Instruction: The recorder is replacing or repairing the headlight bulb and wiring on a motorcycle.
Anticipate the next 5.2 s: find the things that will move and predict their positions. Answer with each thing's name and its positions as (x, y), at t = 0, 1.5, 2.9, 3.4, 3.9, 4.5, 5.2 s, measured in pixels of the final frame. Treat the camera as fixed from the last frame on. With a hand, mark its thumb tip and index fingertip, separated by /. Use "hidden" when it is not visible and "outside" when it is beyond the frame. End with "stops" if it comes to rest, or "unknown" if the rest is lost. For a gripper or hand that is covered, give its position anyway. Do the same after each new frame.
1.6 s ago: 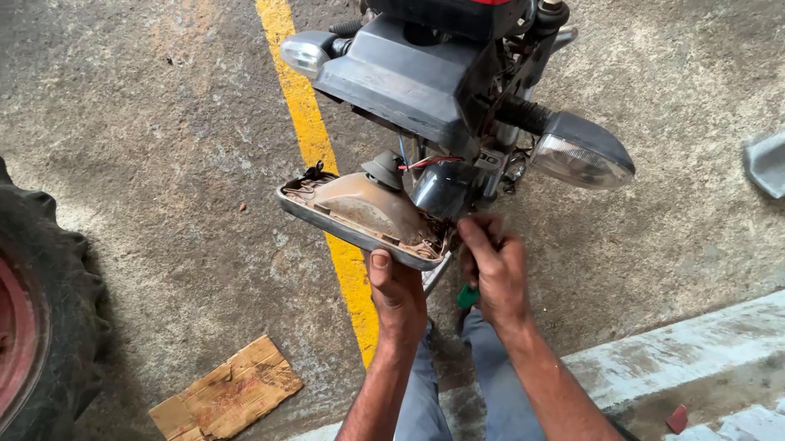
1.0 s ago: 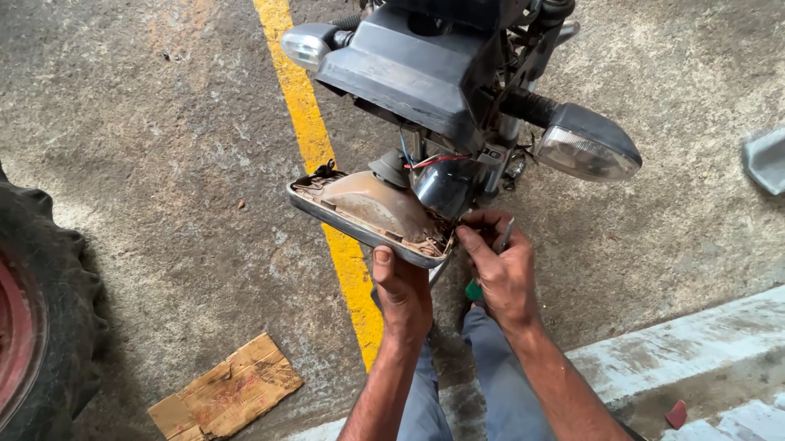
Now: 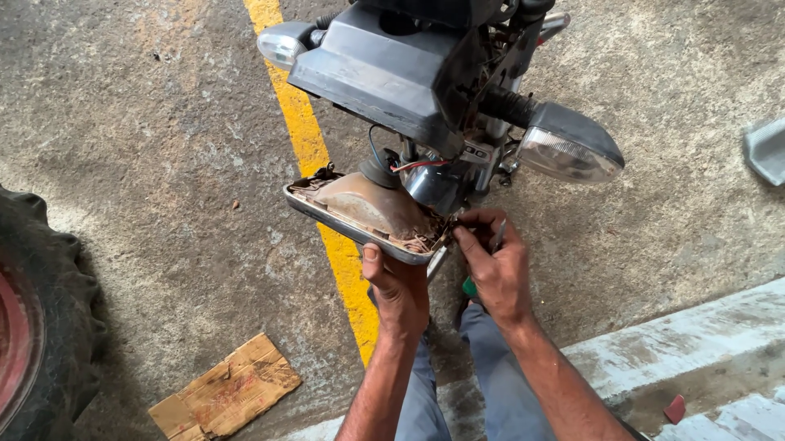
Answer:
rectangular headlight housing: (365, 214) (419, 232) hidden hidden hidden (427, 176) (438, 291)
green-handled screwdriver: (478, 269) (513, 307) outside outside hidden hidden hidden
bulb socket with grey rubber boot: (379, 169) (419, 196) hidden hidden hidden hidden (498, 271)
left hand: (367, 250)/(390, 210) (368, 263)/(427, 222) unknown
right hand: (459, 231)/(463, 221) (522, 263)/(514, 256) outside outside outside (523, 383)/(518, 377) (494, 308)/(490, 253)

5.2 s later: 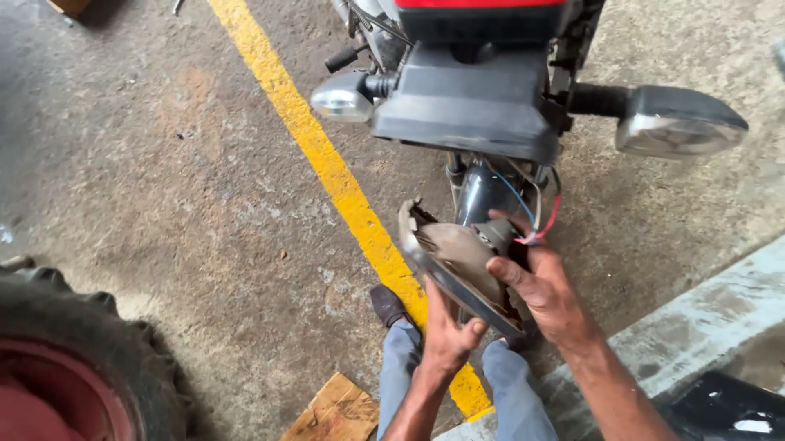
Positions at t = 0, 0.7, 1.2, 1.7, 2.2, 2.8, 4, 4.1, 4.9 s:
rectangular headlight housing: (456, 267) (433, 259) (432, 265) (433, 263) (431, 265) (431, 264) (437, 275) stops
bulb socket with grey rubber boot: (495, 235) (488, 244) (482, 250) (491, 250) (488, 252) (482, 248) (482, 248) (487, 247) (499, 249)
left hand: (476, 324)/(444, 259) (484, 301)/(434, 257) (476, 306)/(415, 248) (460, 303)/(437, 257) (437, 294)/(449, 272) (437, 288)/(446, 263) (416, 290)/(463, 278) (414, 295)/(465, 281) (425, 309)/(465, 286)
right hand: (500, 262)/(486, 224) (491, 280)/(473, 253) (491, 275)/(484, 228) (501, 272)/(500, 224) (492, 279)/(487, 237) (489, 260)/(492, 242) (490, 262)/(492, 241) (493, 263)/(494, 243) (510, 264)/(506, 241)

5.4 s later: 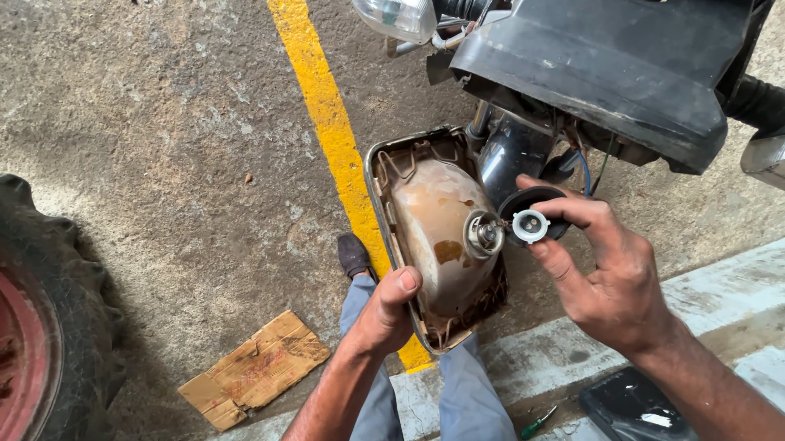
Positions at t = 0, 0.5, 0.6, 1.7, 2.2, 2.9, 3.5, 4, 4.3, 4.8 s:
rectangular headlight housing: (437, 235) (426, 235) (430, 237) (439, 242) (436, 240) (441, 240) (438, 240) (435, 242) (444, 246) (426, 247)
bulb socket with grey rubber boot: (531, 222) (534, 224) (530, 227) (534, 250) stops
headlight bulb: (486, 234) (466, 237) (463, 238) (491, 250) (488, 248) (491, 246) (493, 247) (485, 244) (488, 248) (462, 244)
left hand: (404, 275)/(460, 262) (393, 275)/(451, 254) (387, 272)/(453, 251) (415, 290)/(459, 267) (419, 290)/(455, 260) (423, 290)/(456, 257) (436, 297)/(449, 264) (421, 288)/(452, 264) (424, 285)/(459, 255) (402, 285)/(448, 276)
right hand: (533, 243)/(542, 210) (548, 238)/(552, 210) (545, 240)/(553, 209) (508, 260)/(516, 236) (503, 272)/(506, 238) (502, 264)/(508, 234) (507, 267)/(512, 240) (500, 266)/(500, 235) (500, 271)/(501, 238) (571, 296)/(575, 284)

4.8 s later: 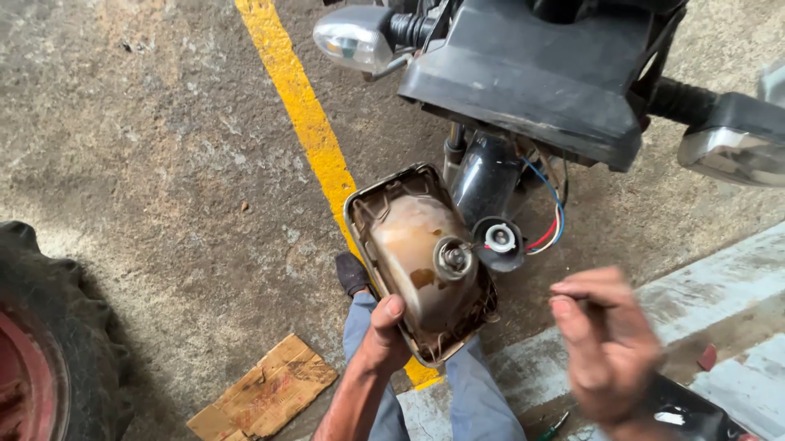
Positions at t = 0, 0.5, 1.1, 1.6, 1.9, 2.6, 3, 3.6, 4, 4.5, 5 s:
rectangular headlight housing: (420, 262) (422, 252) (434, 248) (443, 266) (447, 268) (447, 262) (445, 252) (450, 244) (444, 239) stops
headlight bulb: (454, 257) (428, 248) (425, 242) (432, 253) (436, 255) (440, 251) (437, 243) (422, 242) (425, 239) (435, 236) (446, 236)
left hand: (397, 300)/(444, 290) (392, 282)/(426, 264) (417, 260)/(421, 232) (424, 261)/(410, 252) (431, 262)/(411, 254) (430, 261)/(414, 245) (436, 258)/(409, 240) (406, 250)/(391, 238) (397, 238)/(405, 236) (404, 229)/(426, 218) (415, 236)/(434, 238)
right hand: (558, 301)/(561, 289) (498, 266)/(483, 243) (497, 255)/(480, 235) (495, 254)/(477, 239) (496, 251)/(482, 235) (499, 256)/(488, 239) (501, 249)/(492, 225) (504, 247)/(494, 227) (509, 246)/(500, 226) (512, 245)/(501, 227) (519, 241)/(507, 225)

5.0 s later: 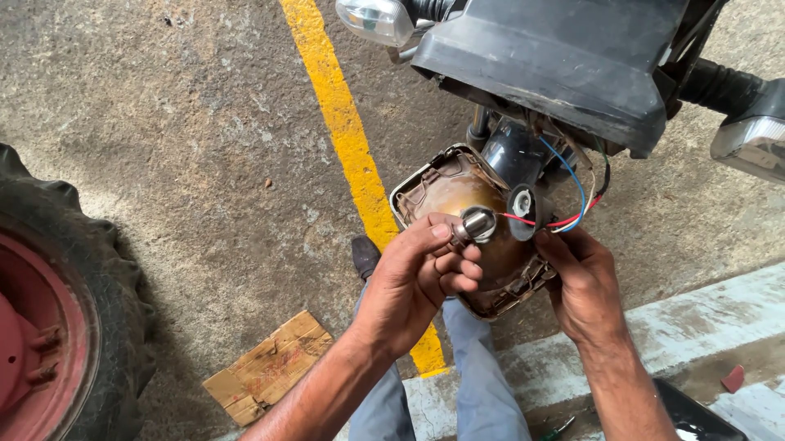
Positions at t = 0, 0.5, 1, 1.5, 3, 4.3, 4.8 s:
rectangular headlight housing: (473, 230) (475, 230) (488, 215) (491, 213) (479, 221) (470, 236) (476, 234)
headlight bulb: (470, 228) (469, 228) (447, 223) (453, 220) (556, 299) (433, 228) (451, 225)
left hand: (438, 226)/(457, 229) (440, 233)/(463, 228) (424, 229)/(440, 224) (427, 224)/(450, 203) (527, 278)/(582, 286) (419, 192)/(459, 206) (432, 203)/(468, 207)
right hand: (546, 239)/(534, 222) (548, 240)/(537, 228) (553, 219)/(543, 197) (543, 230)/(540, 210) (528, 252)/(525, 234) (509, 263)/(512, 246) (514, 259)/(516, 240)

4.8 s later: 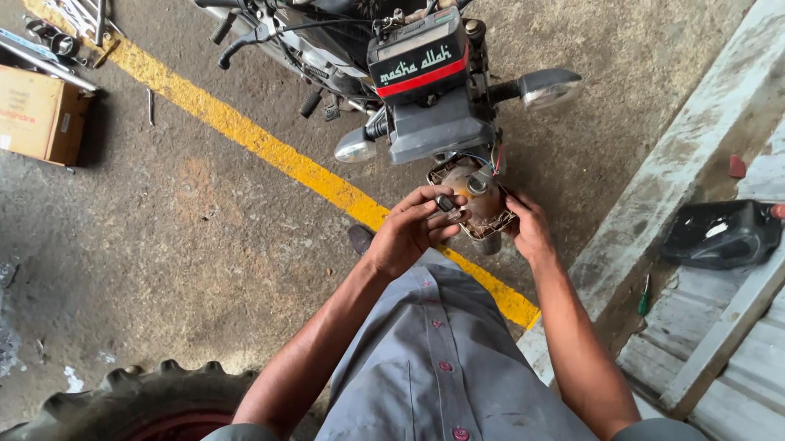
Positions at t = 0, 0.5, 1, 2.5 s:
rectangular headlight housing: (476, 200) (475, 198) (473, 202) (430, 193)
left hand: (430, 201)/(448, 191) (443, 200)/(448, 190) (426, 188)/(446, 181) (402, 183)/(404, 181)
right hand: (509, 198)/(503, 186) (506, 196)/(498, 185) (506, 200)/(501, 189) (463, 212)/(461, 183)

